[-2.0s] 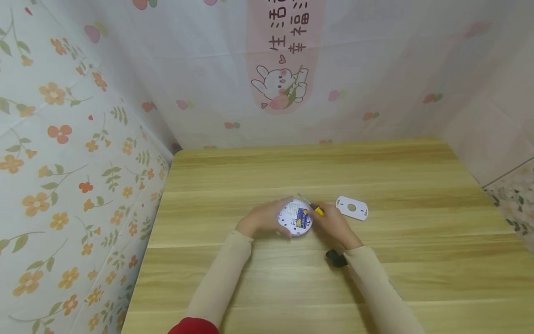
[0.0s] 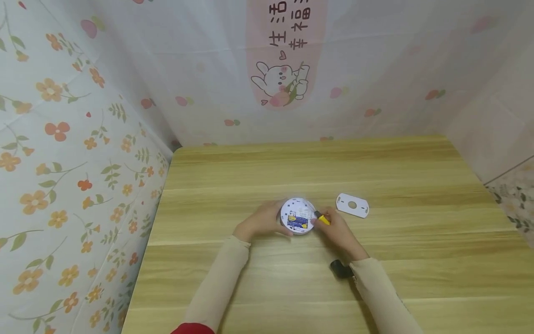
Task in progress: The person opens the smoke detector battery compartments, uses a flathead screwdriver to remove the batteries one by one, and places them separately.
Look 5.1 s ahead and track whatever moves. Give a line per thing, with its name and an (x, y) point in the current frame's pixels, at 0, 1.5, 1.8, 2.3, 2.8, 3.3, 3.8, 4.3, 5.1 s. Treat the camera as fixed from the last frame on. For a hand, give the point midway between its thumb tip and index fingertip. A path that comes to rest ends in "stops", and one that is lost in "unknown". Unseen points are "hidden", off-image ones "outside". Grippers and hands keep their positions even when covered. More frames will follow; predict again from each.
yellow-handled screwdriver: (320, 217) (328, 224) (323, 223) (319, 221) (311, 222) (318, 221) (322, 223) (323, 225) (325, 227)
right hand: (319, 220) (329, 227) (327, 226) (324, 224) (324, 219) (324, 221) (326, 224) (327, 225) (329, 228)

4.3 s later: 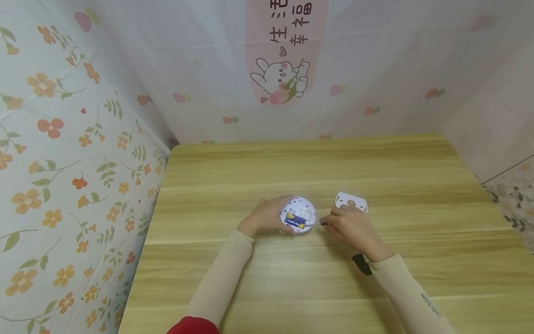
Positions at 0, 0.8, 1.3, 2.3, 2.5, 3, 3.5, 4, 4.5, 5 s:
yellow-handled screwdriver: (323, 224) (325, 226) (326, 227) (332, 221) (339, 214) (342, 214) (340, 215) (340, 216) (333, 210) hidden
right hand: (327, 225) (328, 227) (328, 228) (333, 223) (340, 216) (345, 216) (343, 217) (344, 217) (338, 207) (313, 205)

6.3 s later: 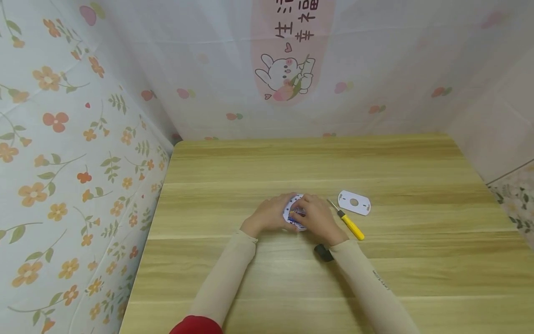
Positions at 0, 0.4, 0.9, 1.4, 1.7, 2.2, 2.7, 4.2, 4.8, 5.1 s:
blue and yellow battery: (298, 213) (298, 214) (298, 214) (298, 213) (299, 213) (299, 213) (299, 212) (299, 212) (315, 198) (332, 197)
right hand: (295, 214) (295, 214) (295, 215) (294, 215) (294, 216) (294, 216) (294, 215) (297, 213) (314, 198) (331, 196)

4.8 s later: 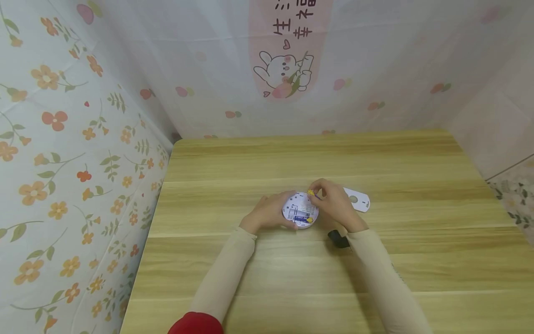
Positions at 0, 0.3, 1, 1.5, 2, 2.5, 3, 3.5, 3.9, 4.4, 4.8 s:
blue and yellow battery: (315, 195) (331, 194) (362, 203) (368, 215) (367, 217) (369, 220) stops
right hand: (313, 195) (330, 193) (363, 205) (368, 216) (367, 219) (368, 212) (350, 207) (324, 212) (311, 216) (309, 221) (309, 221)

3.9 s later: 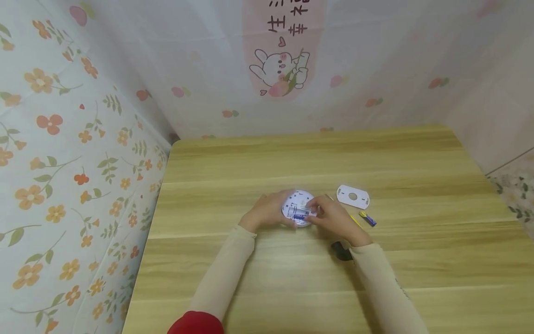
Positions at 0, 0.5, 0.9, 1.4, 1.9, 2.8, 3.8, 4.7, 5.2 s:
blue and yellow battery: (301, 217) (301, 217) (301, 217) (301, 216) (310, 208) (344, 200) (377, 208) stops
right hand: (310, 214) (308, 219) (308, 220) (309, 218) (317, 210) (352, 203) (386, 210) (385, 214) (384, 216)

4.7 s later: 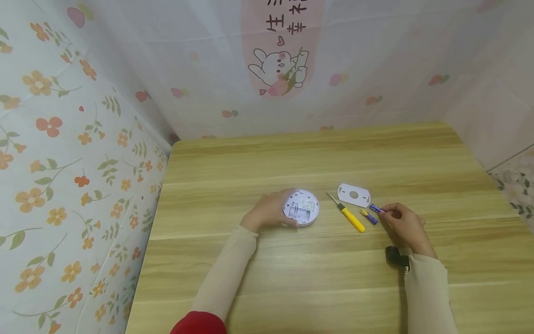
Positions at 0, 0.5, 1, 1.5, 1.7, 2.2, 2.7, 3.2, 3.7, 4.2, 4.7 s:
white mounting cover plate: (354, 195) (354, 195) (354, 195) (354, 195) (354, 195) (353, 195) (353, 195) (352, 195) (351, 189) (342, 185) (334, 189)
right hand: (386, 212) (385, 213) (385, 214) (378, 200) (373, 197) (363, 195) (359, 197) (359, 198) (357, 192) (349, 189) (341, 192)

